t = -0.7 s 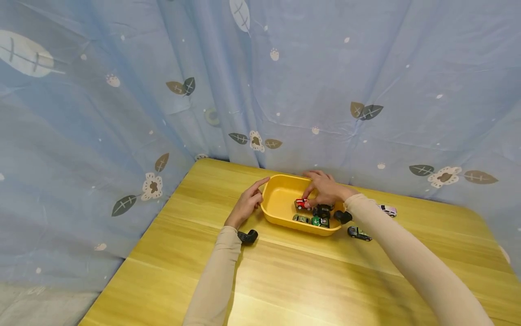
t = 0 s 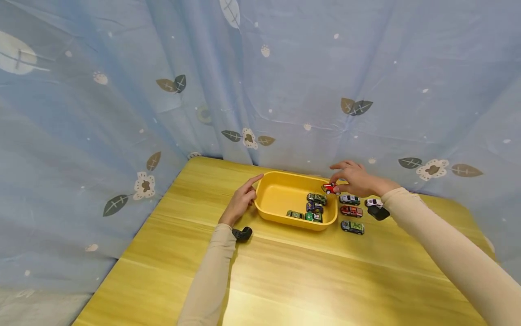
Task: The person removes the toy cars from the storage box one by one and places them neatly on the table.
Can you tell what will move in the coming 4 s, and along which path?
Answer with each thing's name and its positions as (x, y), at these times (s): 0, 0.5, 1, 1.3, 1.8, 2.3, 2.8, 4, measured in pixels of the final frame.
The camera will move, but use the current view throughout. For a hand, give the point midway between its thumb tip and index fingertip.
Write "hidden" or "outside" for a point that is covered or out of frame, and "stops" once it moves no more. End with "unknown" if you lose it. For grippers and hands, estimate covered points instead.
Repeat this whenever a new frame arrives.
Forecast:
red toy car with dark windows: (331, 188) (361, 197) (382, 211) (381, 214) (378, 217) (379, 217) stops
right hand: (329, 188) (361, 197) (381, 213) (379, 215) (378, 217) (377, 216) (369, 204) (293, 212)

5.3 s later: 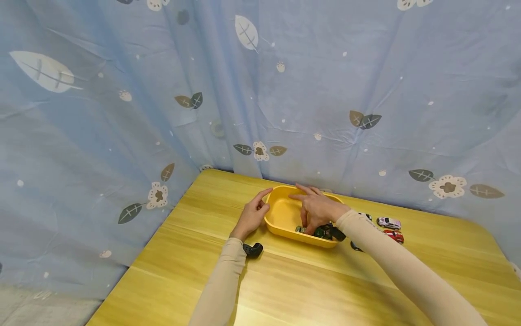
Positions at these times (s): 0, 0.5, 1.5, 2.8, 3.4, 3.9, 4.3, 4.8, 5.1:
olive green toy car: (303, 230) (302, 226) (369, 217) (401, 252) stops
right hand: (303, 233) (303, 228) (370, 222) (401, 255) (400, 256) (395, 245) (376, 217) (348, 206) (338, 206)

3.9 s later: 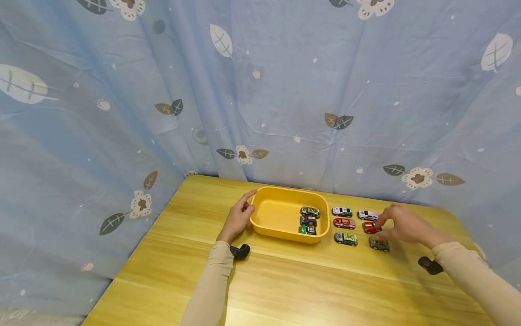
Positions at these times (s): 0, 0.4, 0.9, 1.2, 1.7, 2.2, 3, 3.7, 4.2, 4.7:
black and lime patterned toy car: (310, 212) (310, 212) (310, 212) (310, 212) (310, 212) (310, 211) (309, 211) (309, 211) (309, 206) (315, 201)
right hand: (372, 236) (353, 211) (328, 202) (319, 203) (313, 207) (311, 210) (310, 212) (311, 212) (311, 205) (317, 201)

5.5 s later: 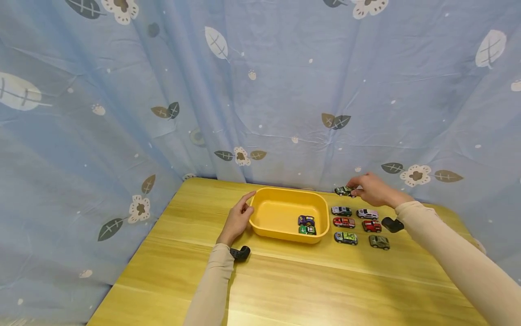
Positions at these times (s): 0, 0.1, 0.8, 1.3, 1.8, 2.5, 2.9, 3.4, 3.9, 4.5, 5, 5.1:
black and lime patterned toy car: (344, 191) (352, 194) (390, 208) (396, 218) stops
right hand: (347, 192) (354, 194) (393, 208) (400, 218) (400, 216) (400, 218) (400, 216) (387, 200) (351, 196) (322, 205) (308, 219) (307, 220)

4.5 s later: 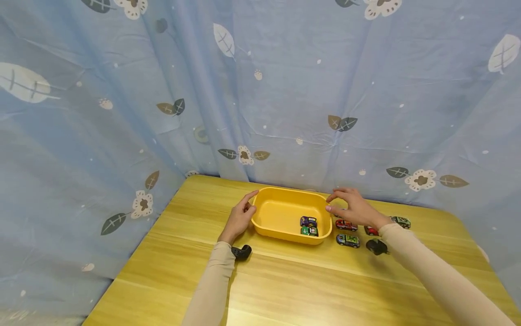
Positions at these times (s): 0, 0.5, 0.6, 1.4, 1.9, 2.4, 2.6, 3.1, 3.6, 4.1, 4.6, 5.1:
blue-purple toy car: (309, 221) (308, 221) (308, 221) (308, 221) (313, 207) (329, 200) (337, 200) (369, 203) (393, 216) (403, 230) stops
right hand: (325, 206) (311, 220) (310, 222) (308, 222) (315, 208) (331, 200) (338, 200) (369, 202) (394, 214) (403, 229) (404, 233) (402, 234)

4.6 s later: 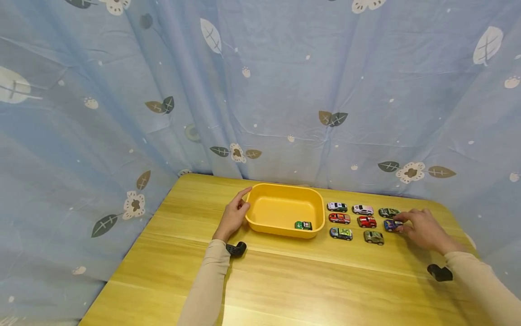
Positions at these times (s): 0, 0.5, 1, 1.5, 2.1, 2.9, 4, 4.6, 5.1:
bright green numbered toy car: (303, 225) (303, 225) (303, 225) (303, 225) (303, 225) (303, 225) (303, 225) (302, 222) (304, 212)
right hand: (395, 225) (393, 226) (394, 226) (392, 221) (354, 197) (308, 210) (302, 225) (301, 223) (304, 213)

